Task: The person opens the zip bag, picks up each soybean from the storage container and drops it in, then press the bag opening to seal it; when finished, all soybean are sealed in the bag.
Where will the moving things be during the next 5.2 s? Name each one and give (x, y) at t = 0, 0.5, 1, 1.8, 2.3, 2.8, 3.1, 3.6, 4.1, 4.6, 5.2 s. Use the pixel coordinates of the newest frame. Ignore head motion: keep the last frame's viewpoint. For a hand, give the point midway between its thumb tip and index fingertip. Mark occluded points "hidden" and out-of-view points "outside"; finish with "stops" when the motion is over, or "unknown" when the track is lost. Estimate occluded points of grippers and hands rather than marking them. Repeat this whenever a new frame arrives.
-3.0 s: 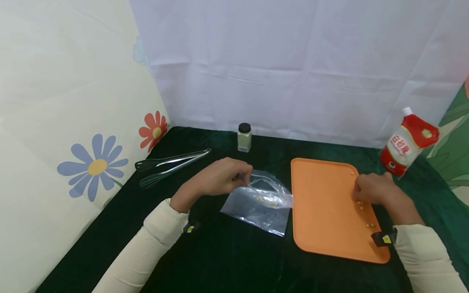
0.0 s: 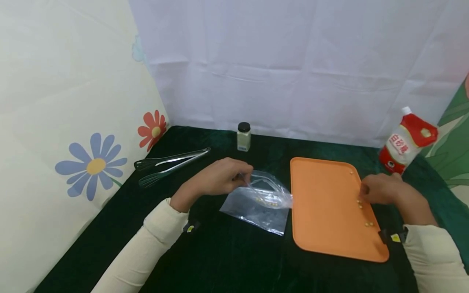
yellow soybean: (358, 201) (358, 201) (345, 180) (294, 178) (286, 184) hidden hidden hidden hidden hidden hidden
yellow soybean: (360, 201) (360, 201) (360, 201) (360, 201) (360, 201) (360, 201) (360, 201) (360, 199) (340, 186) (318, 171) (287, 188)
right hand: (344, 197) (344, 199) (328, 180) (281, 178) (273, 181) (308, 170) (330, 187) (346, 196) unknown

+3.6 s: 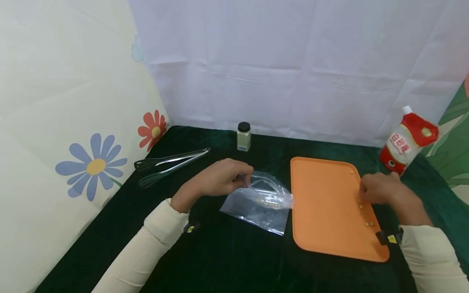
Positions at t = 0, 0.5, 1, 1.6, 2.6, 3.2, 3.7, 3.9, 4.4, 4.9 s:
yellow soybean: (361, 199) (341, 186) (318, 171) (287, 188) hidden hidden hidden hidden hidden hidden
yellow soybean: (361, 206) (361, 206) (361, 206) (361, 206) (361, 206) (360, 205) (317, 181) (302, 180) (286, 192) hidden

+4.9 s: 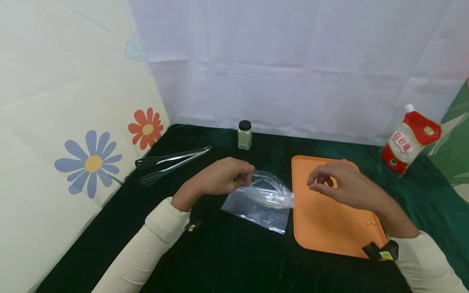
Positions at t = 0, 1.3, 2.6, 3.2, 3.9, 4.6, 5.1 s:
yellow soybean: (373, 222) (372, 224) (295, 184) (291, 185) hidden hidden hidden
yellow soybean: (369, 223) (369, 223) (369, 223) (369, 223) (369, 223) (368, 223) (339, 206)
right hand: (294, 186) (354, 223) (283, 182) (277, 181) (343, 213) (350, 221) (322, 204)

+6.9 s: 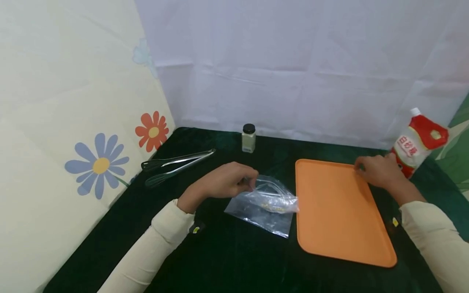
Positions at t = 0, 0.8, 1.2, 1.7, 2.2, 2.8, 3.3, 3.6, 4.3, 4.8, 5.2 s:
clear plastic zip bag: (264, 206) (264, 206) (264, 207) (263, 206) (263, 207) (263, 206) (263, 204) (265, 199) (269, 183) (269, 182) (272, 186)
yellow soybean: (357, 171) (341, 163) (308, 170) (288, 187) hidden hidden hidden hidden hidden hidden hidden
left hand: (237, 189) (237, 189) (237, 189) (237, 188) (237, 188) (238, 187) (237, 185) (236, 182) (239, 163) (233, 152) (233, 156)
right hand: (338, 170) (324, 165) (294, 170) (275, 183) (276, 205) (275, 212) (280, 196) (288, 184) (294, 168) stops

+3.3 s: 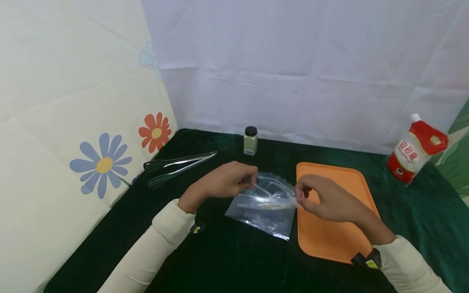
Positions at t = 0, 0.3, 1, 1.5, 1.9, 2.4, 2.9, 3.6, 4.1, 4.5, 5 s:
clear plastic zip bag: (265, 206) (267, 200) (271, 185) (271, 184) (274, 188) (266, 191) (260, 198) (264, 194) (264, 194) (253, 190) (254, 188)
left hand: (239, 186) (238, 184) (242, 165) (236, 154) (236, 157) (241, 161) (244, 164) (238, 159) (229, 153) (223, 150) (224, 150)
right hand: (282, 198) (289, 186) (296, 170) (299, 167) (297, 169) (268, 166) (246, 164) (274, 170) (299, 180) (299, 175) (283, 180)

